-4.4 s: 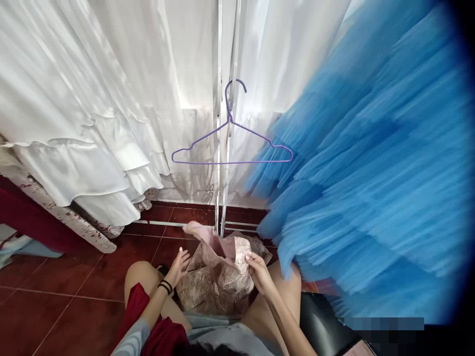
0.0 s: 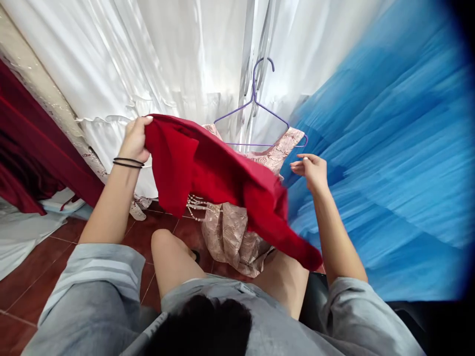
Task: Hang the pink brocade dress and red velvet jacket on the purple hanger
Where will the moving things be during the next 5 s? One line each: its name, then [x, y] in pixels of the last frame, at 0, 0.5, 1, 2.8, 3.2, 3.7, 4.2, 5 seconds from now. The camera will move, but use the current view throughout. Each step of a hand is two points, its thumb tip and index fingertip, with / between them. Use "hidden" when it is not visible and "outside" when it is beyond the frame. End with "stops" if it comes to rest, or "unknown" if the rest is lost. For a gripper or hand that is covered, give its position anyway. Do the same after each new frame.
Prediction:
red velvet jacket: [219, 178] [235, 200] [299, 184] [195, 173] [224, 173] [249, 180] [238, 158] [236, 144]
left hand: [156, 117]/[155, 125] [208, 166]/[211, 167] [223, 184]/[224, 178] [156, 165]/[152, 162] [182, 151]/[188, 158] [230, 132]/[231, 136] [193, 120]/[186, 115] [154, 88]/[163, 90]
right hand: [295, 152]/[292, 157] [241, 161]/[244, 161] unknown

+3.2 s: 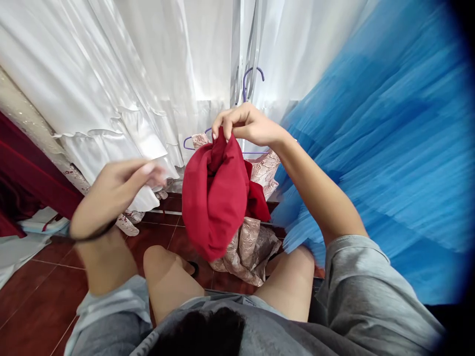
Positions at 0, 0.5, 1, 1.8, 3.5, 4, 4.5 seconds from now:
red velvet jacket: [219, 193] [246, 194] [233, 169] [229, 156] hidden [234, 157] [195, 160]
left hand: [171, 171]/[179, 176] [223, 144]/[224, 147] [183, 132]/[176, 127] [139, 101]/[149, 102] unknown
right hand: [222, 138]/[228, 143] [247, 141]/[244, 143] [269, 153]/[273, 146] [292, 132]/[302, 127] [273, 147]/[266, 148] [232, 161]/[230, 154] [302, 138]/[294, 132]

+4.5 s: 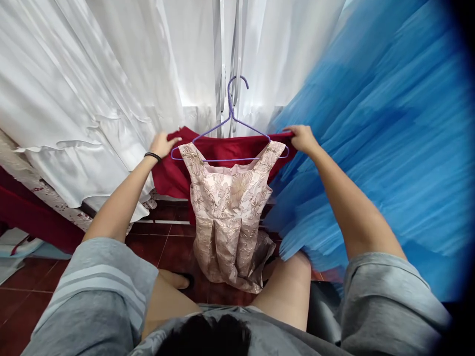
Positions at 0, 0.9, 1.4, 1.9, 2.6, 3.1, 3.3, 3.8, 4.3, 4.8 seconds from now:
red velvet jacket: [182, 168] [229, 167] [228, 171] [221, 173] [232, 167] [234, 168] [234, 168] [233, 167] [233, 173] [235, 167]
left hand: [185, 139]/[178, 145] [225, 150]/[225, 152] [198, 156]/[202, 151] [210, 155]/[220, 149] [199, 138]/[209, 126] [205, 134]/[202, 141] [211, 136]/[204, 137] [208, 151]/[211, 142] [206, 133]/[209, 135] [242, 174]/[234, 164]
right hand: [288, 143]/[281, 137] [238, 153]/[245, 137] unknown

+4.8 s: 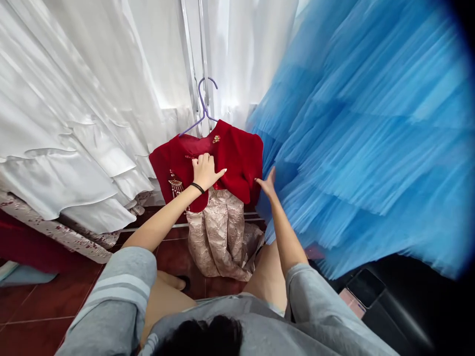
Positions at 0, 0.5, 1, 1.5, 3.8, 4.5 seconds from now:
pink brocade dress: [220, 227] [220, 227] [220, 227] [220, 227] [220, 227] [206, 214]
red velvet jacket: [217, 164] [219, 169] [212, 173] [210, 173] hidden [268, 299]
left hand: [223, 169]/[215, 161] [248, 175]/[249, 173] [189, 162]/[192, 155] [176, 133]/[178, 138] unknown
right hand: [257, 180]/[264, 170] [273, 184]/[279, 176] [251, 162]/[249, 150] [233, 125]/[235, 131] unknown

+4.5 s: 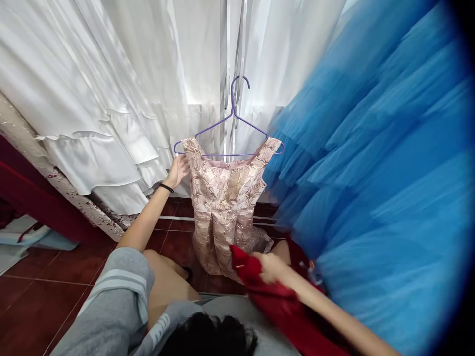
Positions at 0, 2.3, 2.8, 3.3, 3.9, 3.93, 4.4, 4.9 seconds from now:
pink brocade dress: [226, 208] [225, 242] [224, 238] [220, 222] [234, 204] [235, 203] [228, 203] [228, 201]
red velvet jacket: [278, 302] [258, 262] stops
right hand: [252, 281]/[243, 270] [245, 235]/[247, 238] [248, 224]/[247, 220] [250, 183]/[251, 178] [283, 162]/[288, 154] [285, 159]/[290, 152] [271, 152]/[279, 151] [277, 138]/[271, 138]

